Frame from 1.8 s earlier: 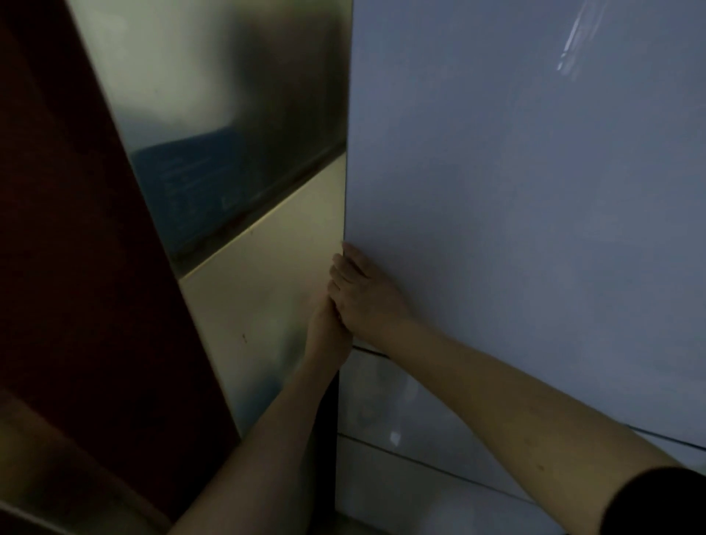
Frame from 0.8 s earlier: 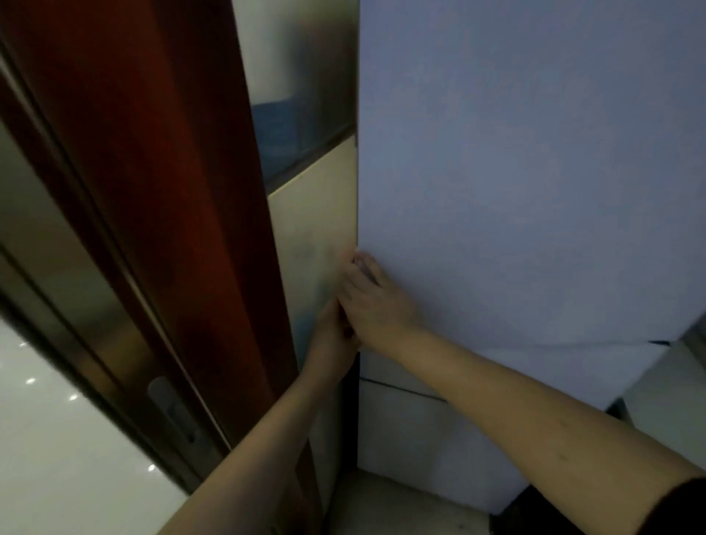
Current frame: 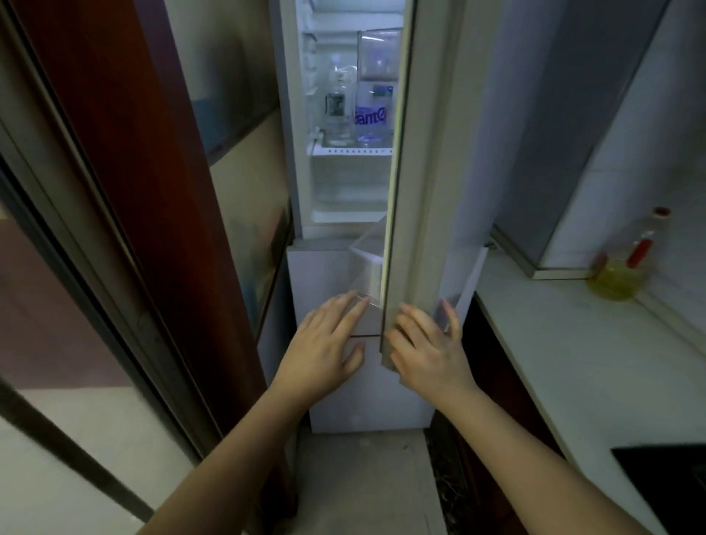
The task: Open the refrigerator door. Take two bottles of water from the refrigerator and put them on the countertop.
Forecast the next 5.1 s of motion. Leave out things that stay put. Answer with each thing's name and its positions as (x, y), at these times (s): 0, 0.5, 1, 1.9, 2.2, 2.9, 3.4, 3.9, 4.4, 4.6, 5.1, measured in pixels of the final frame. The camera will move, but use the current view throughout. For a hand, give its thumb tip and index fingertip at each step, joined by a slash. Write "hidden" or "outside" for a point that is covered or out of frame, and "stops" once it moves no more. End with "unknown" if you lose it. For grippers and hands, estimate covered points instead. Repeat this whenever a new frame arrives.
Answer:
upper refrigerator door: (463, 154) (619, 167) (663, 186) (582, 123) stops
left hand: (361, 343)/(362, 297) (435, 343)/(440, 292) (427, 346)/(434, 300) (376, 296)/(375, 256) (342, 247)/(334, 208) (363, 166)/(356, 135) (356, 138)/(354, 112) (345, 121)/(340, 99) (352, 118)/(331, 88) (352, 112)/(325, 84) (356, 114)/(326, 80)
right hand: (401, 331)/(399, 326) (542, 371)/(528, 364) (494, 331)/(512, 299) (437, 273)/(447, 248) (397, 224)/(408, 199) (383, 150)/(396, 124) (369, 114)/(384, 91) (364, 112)/(376, 90) (365, 103)/(379, 79) (362, 99)/(380, 73) (350, 103)/(384, 73)

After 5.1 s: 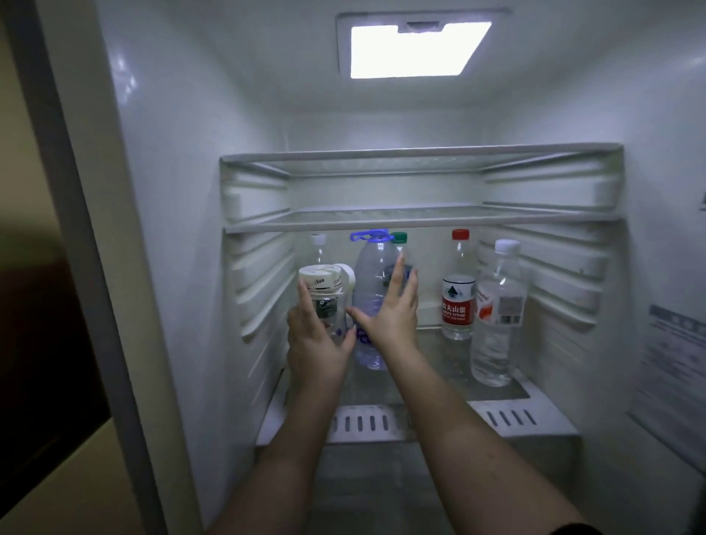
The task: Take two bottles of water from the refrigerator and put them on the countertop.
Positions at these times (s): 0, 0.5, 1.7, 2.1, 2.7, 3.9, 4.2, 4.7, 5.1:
clear bottle with white strap lid: (324, 309) (329, 319) (336, 362) (333, 427) outside hidden hidden hidden hidden
large water bottle with blue cap and handle: (377, 298) (383, 303) (399, 339) (426, 395) outside hidden hidden hidden hidden
left hand: (356, 331)/(297, 282) (362, 328)/(299, 281) (371, 388)/(292, 319) (393, 486)/(292, 386) outside unknown
right hand: (346, 308)/(405, 258) (352, 308)/(403, 253) (357, 345)/(434, 281) (370, 408)/(475, 320) outside unknown

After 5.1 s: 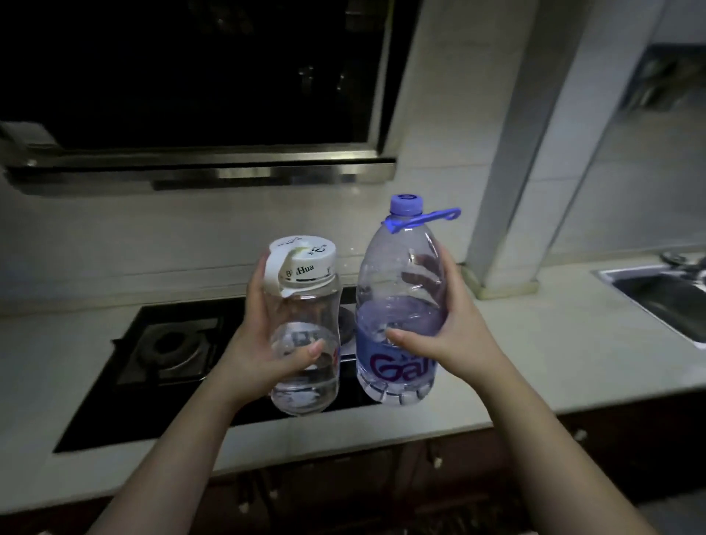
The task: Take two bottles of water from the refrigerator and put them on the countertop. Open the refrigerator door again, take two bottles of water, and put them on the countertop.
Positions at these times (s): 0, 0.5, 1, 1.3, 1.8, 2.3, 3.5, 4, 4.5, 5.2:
clear bottle with white strap lid: (302, 325) (447, 330) (443, 326) (429, 321) (400, 311) (394, 302) (394, 306) (394, 306) hidden hidden
large water bottle with blue cap and handle: (399, 302) (529, 339) (493, 345) (467, 343) (427, 329) (416, 329) (413, 312) (413, 312) hidden hidden
left hand: (321, 343)/(277, 262) (483, 343)/(447, 293) (468, 337)/(445, 297) (451, 328)/(432, 293) (422, 316)/(401, 292) (419, 302)/(393, 285) (394, 380)/(362, 366) outside outside unknown
right hand: (385, 333)/(429, 239) (565, 344)/(601, 276) (509, 329)/(536, 286) (472, 328)/(495, 291) (439, 309)/(456, 278) (432, 310)/(445, 282) (414, 366)/(396, 343) (346, 528)/(304, 487) outside outside

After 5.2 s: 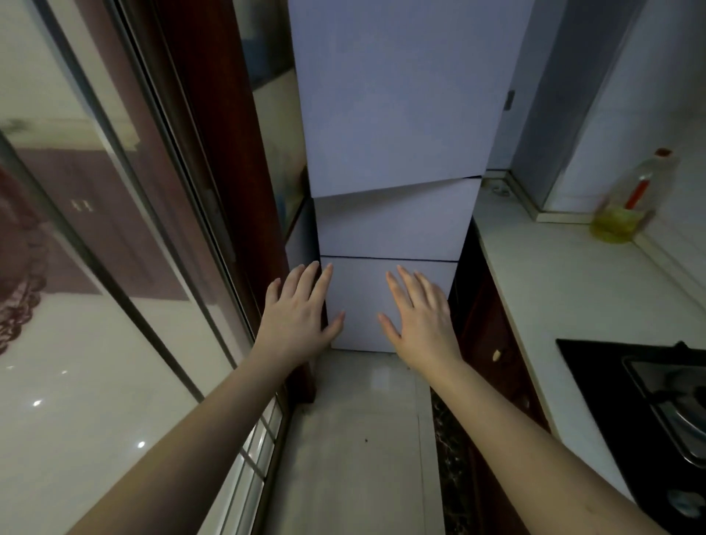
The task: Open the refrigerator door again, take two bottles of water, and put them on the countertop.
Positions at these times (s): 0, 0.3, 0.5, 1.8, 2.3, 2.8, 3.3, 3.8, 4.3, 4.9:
upper refrigerator door: (403, 88) (403, 88) (403, 88) (414, 54) (444, 70) (518, 70) (583, 101) (580, 113) (557, 90) (557, 90)
left hand: (340, 310)/(324, 265) (323, 257)/(309, 221) (320, 231)/(308, 198) (312, 207)/(319, 187) (334, 223)/(345, 209) (362, 217)/(376, 203) (378, 201)/(384, 183) (391, 182)/(391, 164) (358, 148)/(354, 116) (370, 104)/(367, 79)
right hand: (382, 313)/(394, 274) (351, 263)/(361, 231) (346, 240)/(355, 211) (315, 185)/(315, 160) (374, 202)/(358, 155) (407, 222)/(406, 184) (431, 203)/(455, 187) (413, 175)/(430, 153) (390, 152)/(398, 126) (387, 103)/(397, 77)

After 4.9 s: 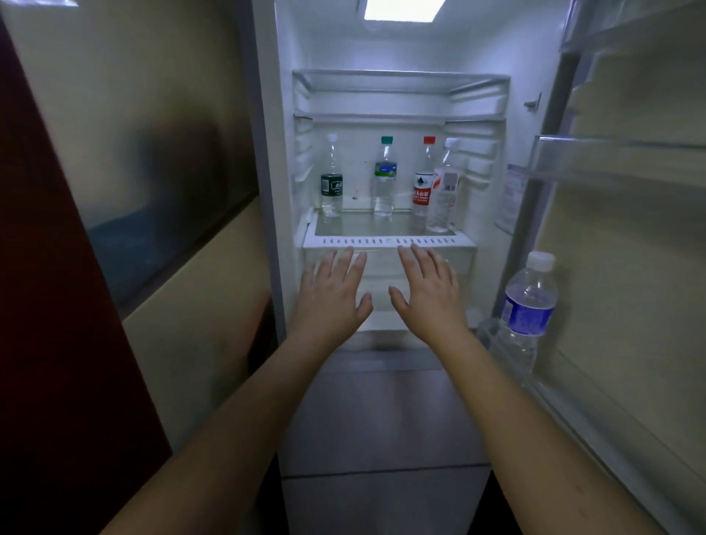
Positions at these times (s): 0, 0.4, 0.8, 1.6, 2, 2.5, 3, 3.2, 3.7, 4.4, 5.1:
green-capped water bottle: (385, 176) (385, 176) (385, 176) (385, 176) (385, 177) (385, 179) (373, 179) (376, 181) (362, 204) (360, 247) (407, 354)
white-capped Wahaha water bottle with red and white label: (443, 186) (443, 186) (443, 186) (443, 186) (444, 186) (445, 189) (429, 185) (427, 186) (421, 208) (430, 239) (544, 349)
left hand: (368, 292)/(358, 250) (378, 256)/(369, 224) (380, 233)/(370, 205) (392, 185)/(370, 165) (401, 185)/(373, 171) (398, 185)/(380, 177) (388, 185)/(367, 177) (391, 186)/(371, 177) (380, 213)/(363, 198) (383, 252)/(370, 240) (441, 380)/(419, 341)
right hand: (392, 285)/(406, 246) (397, 251)/(410, 224) (398, 231)/(412, 209) (422, 195)/(451, 176) (421, 195)/(466, 178) (424, 198)/(452, 193) (413, 191)/(430, 190) (410, 193)/(426, 193) (404, 216)/(419, 214) (411, 245)/(426, 239) (528, 365)/(524, 337)

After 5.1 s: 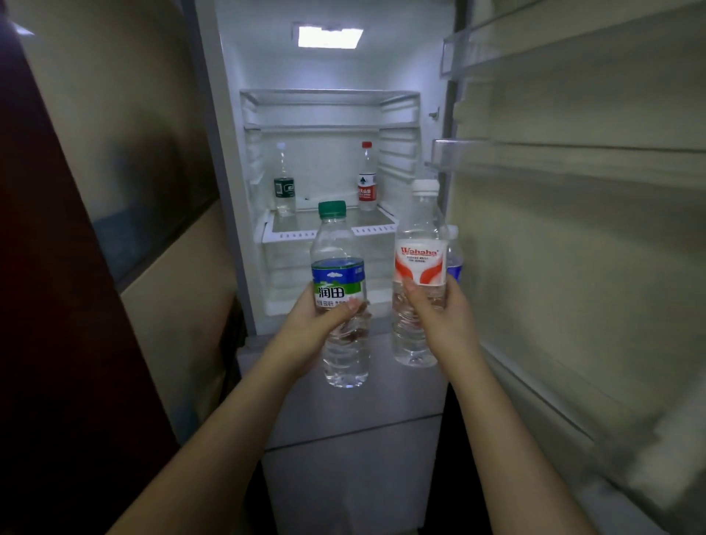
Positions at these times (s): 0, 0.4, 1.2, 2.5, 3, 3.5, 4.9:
green-capped water bottle: (340, 293) (401, 345) outside hidden hidden hidden hidden
white-capped Wahaha water bottle with red and white label: (420, 274) (518, 320) outside hidden hidden hidden hidden
left hand: (359, 302)/(350, 287) (437, 366)/(414, 335) outside unknown
right hand: (405, 279)/(414, 272) (502, 336)/(492, 310) outside unknown

